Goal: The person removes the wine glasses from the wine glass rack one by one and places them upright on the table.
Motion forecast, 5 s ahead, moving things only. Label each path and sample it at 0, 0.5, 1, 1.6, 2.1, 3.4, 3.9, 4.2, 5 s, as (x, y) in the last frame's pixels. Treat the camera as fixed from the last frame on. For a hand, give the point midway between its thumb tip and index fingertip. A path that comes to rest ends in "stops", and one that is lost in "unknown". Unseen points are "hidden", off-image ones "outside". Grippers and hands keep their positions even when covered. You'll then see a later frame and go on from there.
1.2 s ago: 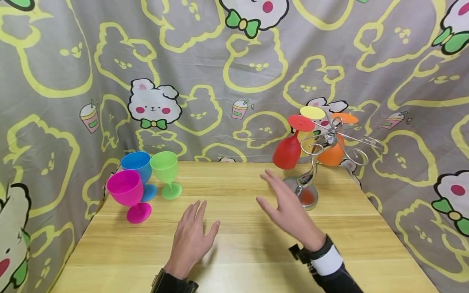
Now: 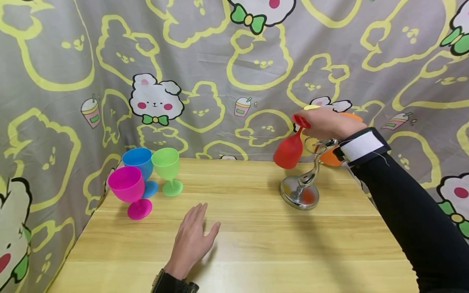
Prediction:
red plastic wine glass: (290, 148) (290, 145) (300, 151) (279, 152) (247, 184) (235, 203) (211, 193) (188, 192) (163, 193)
right hand: (306, 125) (298, 118) (314, 118) (308, 115) (282, 164) (242, 217) (257, 204) (271, 204) (286, 215)

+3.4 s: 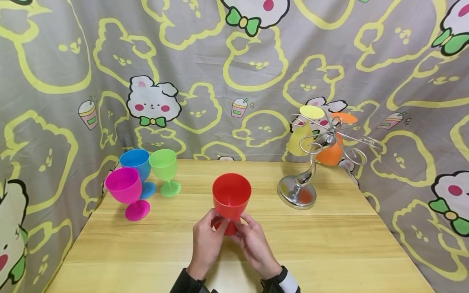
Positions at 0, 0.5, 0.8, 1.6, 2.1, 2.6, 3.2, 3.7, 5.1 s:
red plastic wine glass: (232, 203) (207, 193) (185, 192) (160, 193) (156, 190) stops
left hand: (234, 214) (214, 208) (192, 208) (167, 207) (165, 204) (164, 202) (174, 213) (208, 217) (220, 219)
right hand: (239, 216) (254, 203) (268, 203) (283, 215) (283, 216) (284, 217) (278, 215) (274, 216) (356, 105)

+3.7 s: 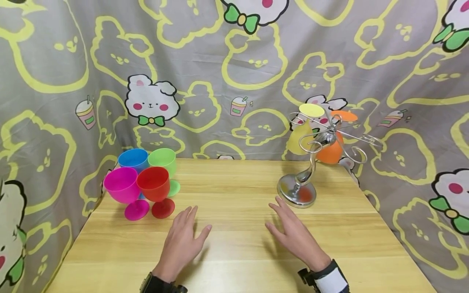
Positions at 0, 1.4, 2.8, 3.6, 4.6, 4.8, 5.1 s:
orange plastic wine glass: (332, 148) (332, 148) (336, 149) (328, 132) (346, 75) (333, 75) (290, 114)
left hand: (207, 217) (219, 218) (222, 220) unknown
right hand: (273, 215) (356, 103) (360, 119) (352, 103) (393, 43) (394, 35) (348, 78)

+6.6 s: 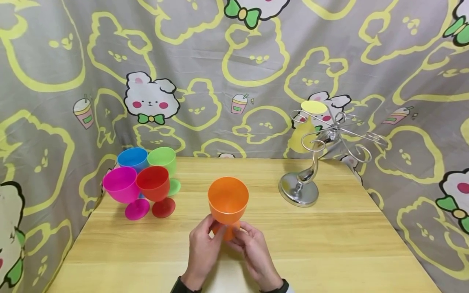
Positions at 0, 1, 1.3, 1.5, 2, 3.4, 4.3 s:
orange plastic wine glass: (229, 206) (214, 201) (205, 197) (206, 194) (200, 187) (190, 167) (189, 168)
left hand: (230, 221) (221, 216) (209, 211) (206, 208) (206, 201) (197, 180) (205, 199)
right hand: (235, 226) (245, 222) (260, 222) (268, 226) (280, 229) (282, 231) (275, 224)

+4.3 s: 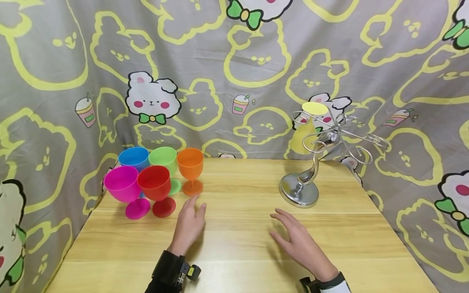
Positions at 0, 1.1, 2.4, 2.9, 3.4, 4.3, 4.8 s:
yellow plastic wine glass: (303, 137) (303, 137) (304, 136) (307, 134) (305, 136) (278, 107) (263, 104)
left hand: (206, 199) (219, 216) unknown
right hand: (275, 225) (298, 185) (318, 108) (325, 108) (334, 107) (326, 88) (317, 82)

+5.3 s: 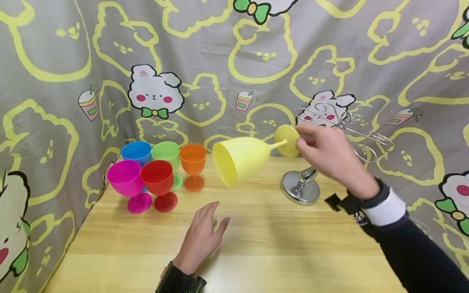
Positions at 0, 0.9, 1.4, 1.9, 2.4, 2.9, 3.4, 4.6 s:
yellow plastic wine glass: (247, 157) (251, 200) (247, 201) (246, 203) (244, 203) (222, 192) (199, 192) (188, 183)
left hand: (227, 210) (237, 207) (250, 212) (249, 217) (246, 215) (225, 203) (205, 204) (195, 197)
right hand: (300, 134) (276, 214) (256, 223) (252, 226) (249, 224) (262, 214) (279, 218) (278, 224)

